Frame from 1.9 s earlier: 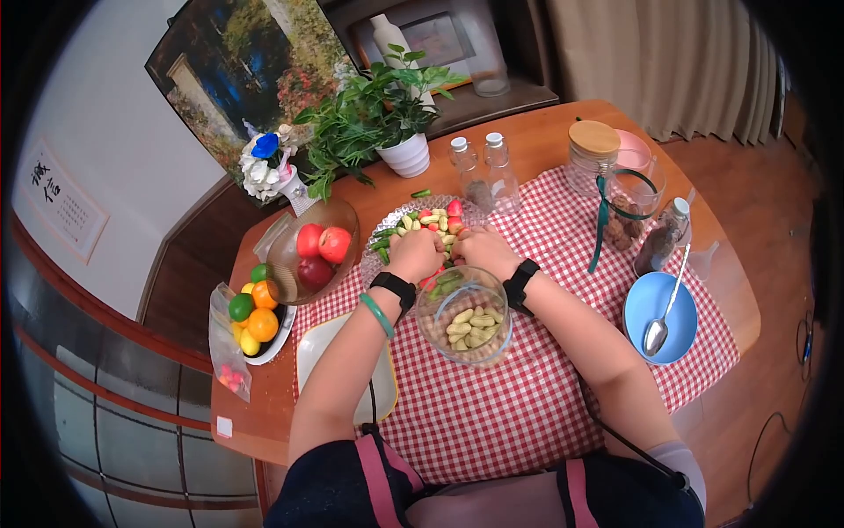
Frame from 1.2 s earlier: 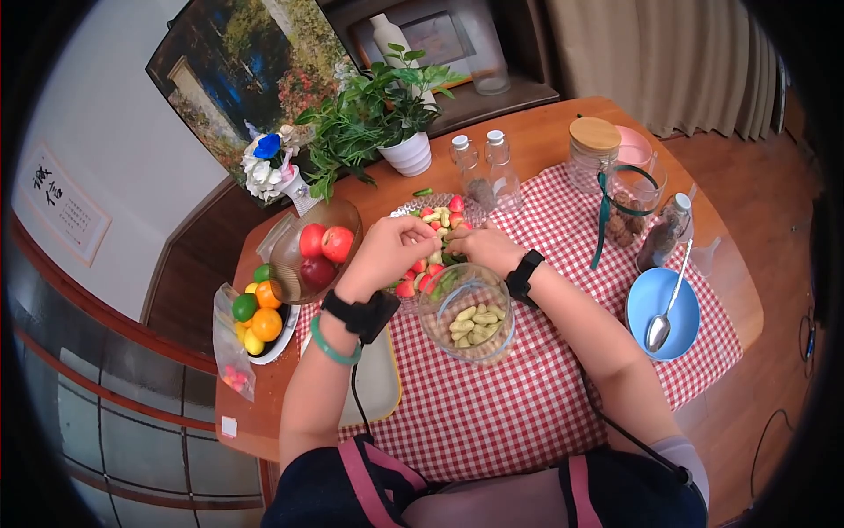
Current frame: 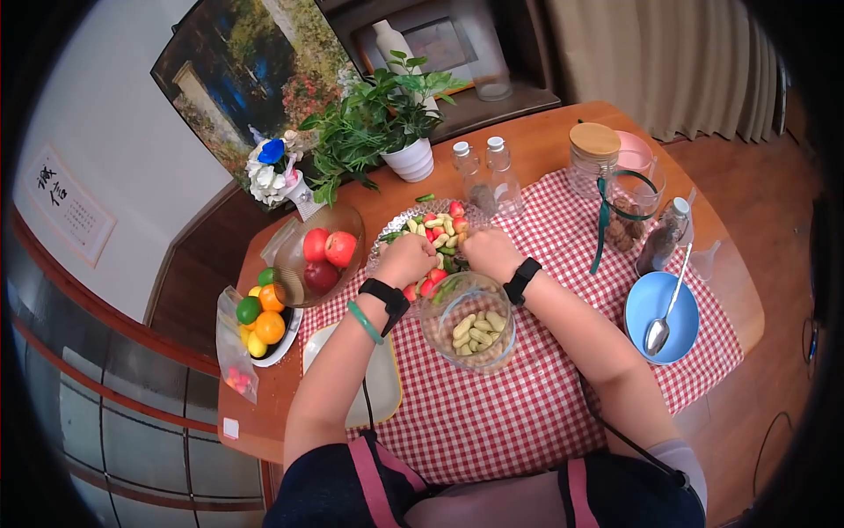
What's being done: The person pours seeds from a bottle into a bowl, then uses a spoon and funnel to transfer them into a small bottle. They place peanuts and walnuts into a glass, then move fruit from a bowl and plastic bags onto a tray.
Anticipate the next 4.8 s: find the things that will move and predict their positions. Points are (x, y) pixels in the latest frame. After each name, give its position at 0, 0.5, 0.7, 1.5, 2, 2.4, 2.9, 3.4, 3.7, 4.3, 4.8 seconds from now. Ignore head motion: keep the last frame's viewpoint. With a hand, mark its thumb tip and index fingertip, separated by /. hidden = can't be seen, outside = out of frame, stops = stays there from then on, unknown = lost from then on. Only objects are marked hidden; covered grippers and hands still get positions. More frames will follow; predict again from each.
clear glass with blue band: (470, 322) (470, 322) (470, 322) (463, 327) (442, 338) (426, 342) (401, 357) (410, 352) (413, 347) stops
pinch of peanuts in shells: hidden (455, 249) (464, 295) hidden hidden hidden hidden hidden hidden hidden hidden
peanut in shell: hidden hidden hidden hidden hidden hidden hidden hidden (428, 246) (407, 235) hidden
left hand: (437, 263)/(431, 260) (449, 262)/(434, 259) (445, 260)/(429, 259) (456, 356)/(445, 330) (424, 378)/(420, 369) (404, 382)/(397, 372) (379, 378)/(368, 348) (386, 377)/(377, 344) stops
right hand: (471, 253)/(472, 252) (458, 241)/(439, 234) (455, 277)/(437, 276) (460, 240)/(458, 238) (452, 240)/(453, 238) (447, 248)/(451, 241) (427, 241)/(432, 236) (402, 252)/(401, 250) (449, 253)/(440, 246) (409, 230)/(402, 222) (421, 247)/(415, 241)

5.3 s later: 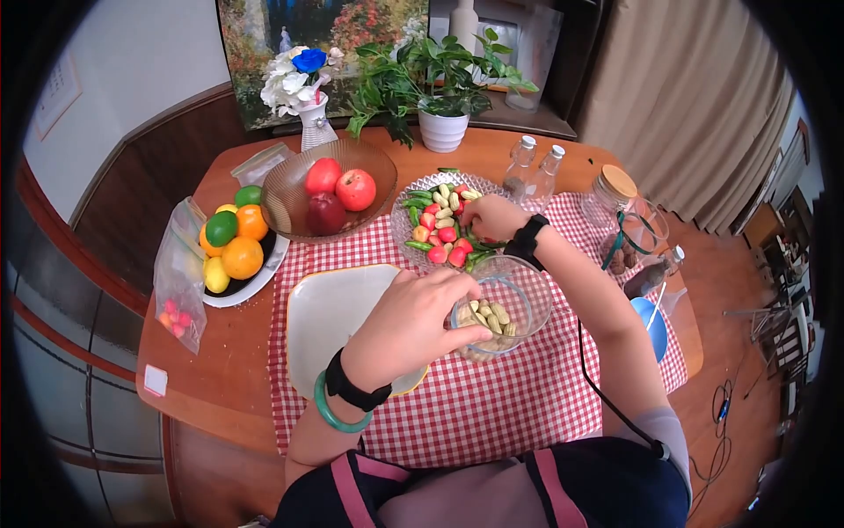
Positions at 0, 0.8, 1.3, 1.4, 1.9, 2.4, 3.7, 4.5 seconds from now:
peanut in shell: (471, 195) (471, 195) (488, 207) (493, 210) (529, 237) hidden hidden hidden
peanut in shell: hidden hidden hidden hidden hidden hidden (461, 220) (476, 198)
right hand: (474, 225)/(466, 221) (488, 204)/(482, 198) (471, 201)/(468, 194) (475, 208)/(473, 201) (527, 251)/(504, 239) (488, 228)/(479, 222) (477, 213)/(474, 208) (481, 203)/(473, 198)

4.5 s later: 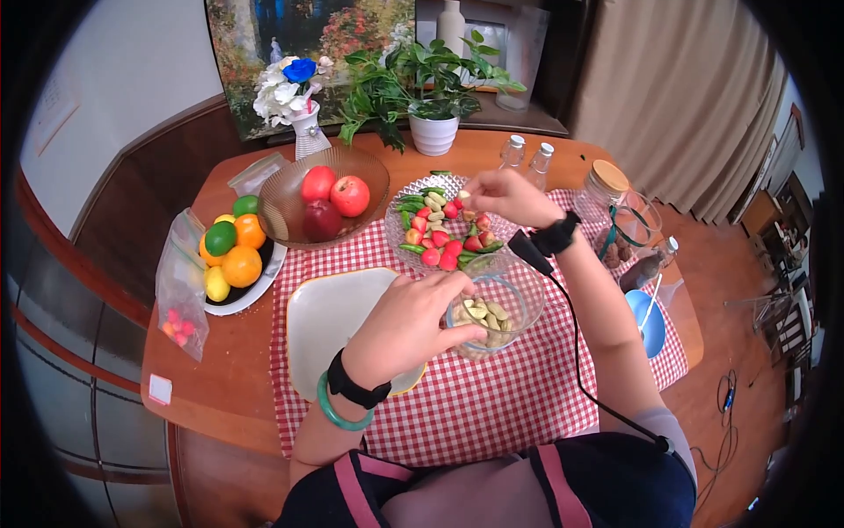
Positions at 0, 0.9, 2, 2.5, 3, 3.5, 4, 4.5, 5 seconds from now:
peanut in shell: hidden hidden hidden hidden (442, 223) (499, 213) hidden hidden hidden
left hand: (480, 333)/(465, 296) (433, 233)/(440, 222) (445, 233)/(434, 228) (540, 257)/(532, 254) (442, 229)/(435, 222) (498, 225)/(492, 220) (468, 223)/(464, 219) (463, 225)/(458, 218) (532, 240)/(531, 237)
right hand: (470, 203)/(462, 199) (528, 259)/(524, 260) (524, 230)/(509, 242) (505, 225)/(501, 229) (506, 230)/(502, 232) (505, 232)/(501, 232) (505, 232)/(503, 234) stops

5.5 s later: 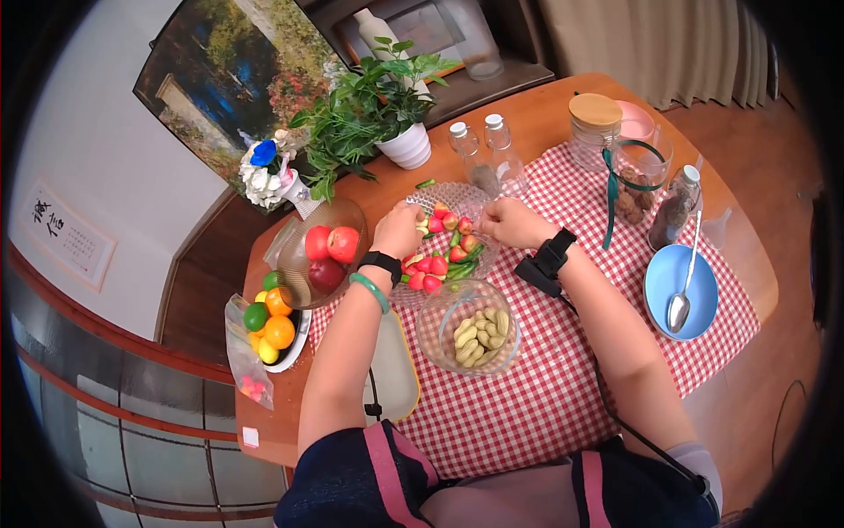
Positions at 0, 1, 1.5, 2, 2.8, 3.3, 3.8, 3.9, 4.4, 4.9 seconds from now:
pinch of peanuts in shells: (423, 227) (453, 286) hidden hidden hidden hidden hidden hidden hidden hidden
peanut in shell: hidden hidden hidden hidden hidden (437, 270) (423, 241) (418, 244) hidden hidden
left hand: (419, 233)/(417, 220) (443, 298)/(448, 269) (411, 256)/(415, 253) (416, 256)/(411, 251) (437, 266)/(444, 253) (439, 274)/(433, 267) (422, 252)/(417, 245) (421, 259)/(418, 248) (399, 342)/(392, 312) (326, 357)/(317, 341)
right hand: (476, 228)/(485, 232) (472, 229)/(487, 235) (477, 228)/(487, 234) (477, 229)/(487, 235) (478, 229)/(487, 233) (477, 228)/(487, 234) (476, 226)/(488, 232) (477, 226)/(487, 233) (464, 208)/(472, 211) (453, 385)/(461, 369)

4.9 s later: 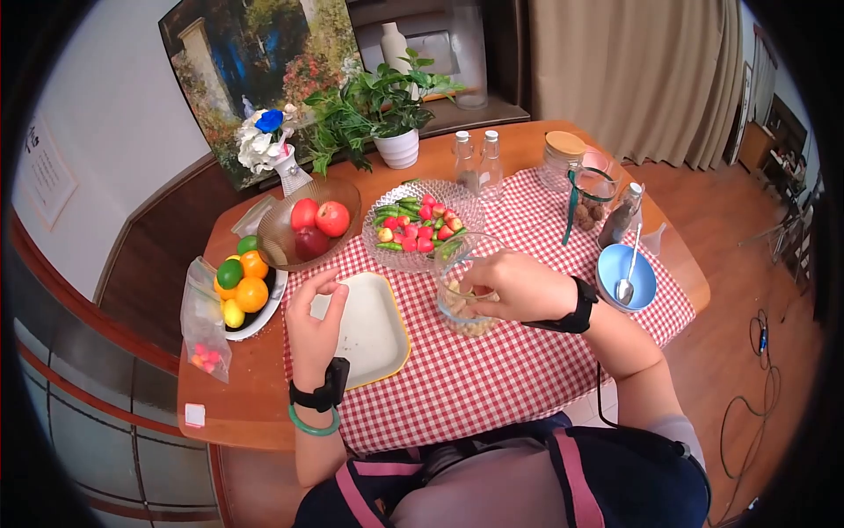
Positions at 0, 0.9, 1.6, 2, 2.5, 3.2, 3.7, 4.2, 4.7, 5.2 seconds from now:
clear glass with blue band: (471, 284) (533, 194) stops
left hand: (341, 290)/(334, 275) (307, 282)/(304, 269) (306, 283)/(305, 277) (309, 285)/(310, 278) (318, 284)/(318, 280) (317, 286)/(316, 283) (292, 276)/(290, 274) (313, 237)/(295, 219) (321, 253)/(310, 226) (323, 250)/(303, 216)
right hand: (473, 307)/(478, 296) (531, 185)/(537, 181) (530, 180)/(535, 178) (509, 163)/(513, 159) (473, 220)/(469, 223) (459, 239)/(464, 249) (415, 300)/(415, 316) (418, 298)/(420, 313) stops

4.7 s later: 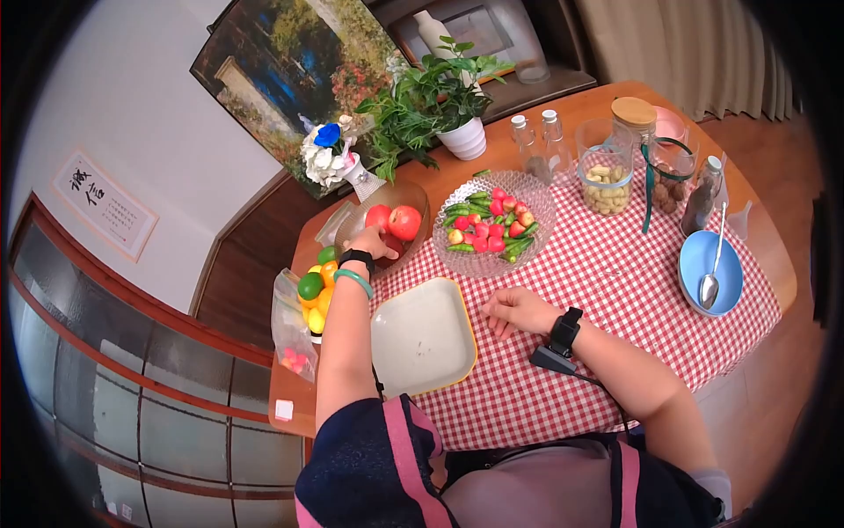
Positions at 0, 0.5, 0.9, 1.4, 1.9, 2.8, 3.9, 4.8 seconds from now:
dark red apple: (388, 246) (387, 244) (409, 315) (415, 333) (409, 329) (416, 325) (416, 323) (391, 309)
left hand: (394, 259)/(382, 232) (394, 257)/(372, 225) (411, 338)/(406, 294) (413, 333)/(410, 315) (414, 339)/(403, 313) (403, 323)/(397, 306) (417, 324)/(404, 303) (403, 332)/(387, 287)

